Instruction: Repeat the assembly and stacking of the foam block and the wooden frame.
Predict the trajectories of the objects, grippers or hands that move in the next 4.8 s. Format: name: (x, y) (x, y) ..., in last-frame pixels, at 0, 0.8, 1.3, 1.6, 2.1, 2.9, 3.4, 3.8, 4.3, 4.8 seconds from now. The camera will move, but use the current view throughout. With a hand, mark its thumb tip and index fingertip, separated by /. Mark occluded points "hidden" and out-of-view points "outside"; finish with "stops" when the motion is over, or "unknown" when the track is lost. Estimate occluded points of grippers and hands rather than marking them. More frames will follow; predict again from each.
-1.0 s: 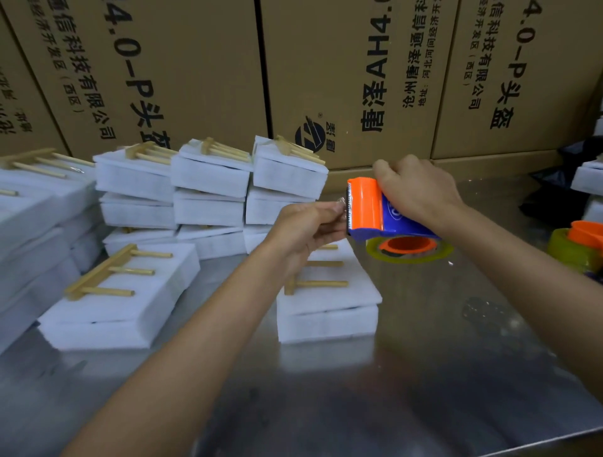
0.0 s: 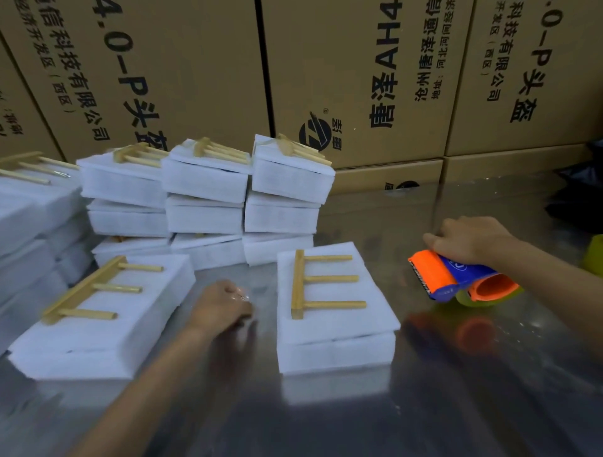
orange and blue tape dispenser: (462, 277) (460, 278) (473, 273) (497, 279) (482, 275) (506, 296) (512, 294) stops
strip of clear tape: (325, 280) (403, 255) (400, 262) (404, 265) (403, 272) (406, 255) (397, 239) (404, 271) (323, 259) (331, 273)
left hand: (250, 308)/(245, 302) (392, 248)/(394, 254) (398, 262)/(397, 270) (401, 261)/(395, 270) (405, 267)/(397, 271) (406, 243)/(399, 254) (394, 239)/(391, 248) (391, 249)/(386, 261) (254, 244)/(255, 234) (275, 292)/(280, 286)
right hand: (421, 232)/(445, 246) (425, 230)/(448, 247) (434, 228)/(451, 241) (456, 231)/(476, 243) (439, 236)/(454, 251) (488, 254)/(510, 246) (418, 234)/(403, 235) (411, 266)/(404, 263) (394, 269)/(402, 281) (386, 296)/(379, 291)

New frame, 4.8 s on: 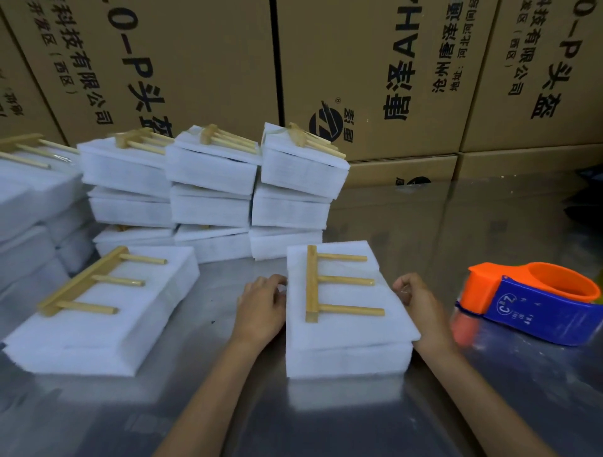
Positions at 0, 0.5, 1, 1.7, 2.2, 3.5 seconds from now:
white foam block with wooden frame: (347, 307) (349, 284) (346, 284) (348, 286) (346, 288) (330, 294)
strip of clear tape: (341, 272) (347, 262) (343, 256) (346, 262) (341, 262) (325, 262)
left hand: (282, 290)/(288, 284) (304, 273)/(319, 275) (301, 284)/(323, 295) (300, 285)/(319, 291) (304, 255)/(324, 263) (287, 263)/(270, 243)
right hand: (398, 299)/(392, 293) (393, 273)/(392, 277) (394, 255)/(380, 272) (388, 269)/(377, 278) (381, 268)/(357, 271) (356, 288)/(361, 251)

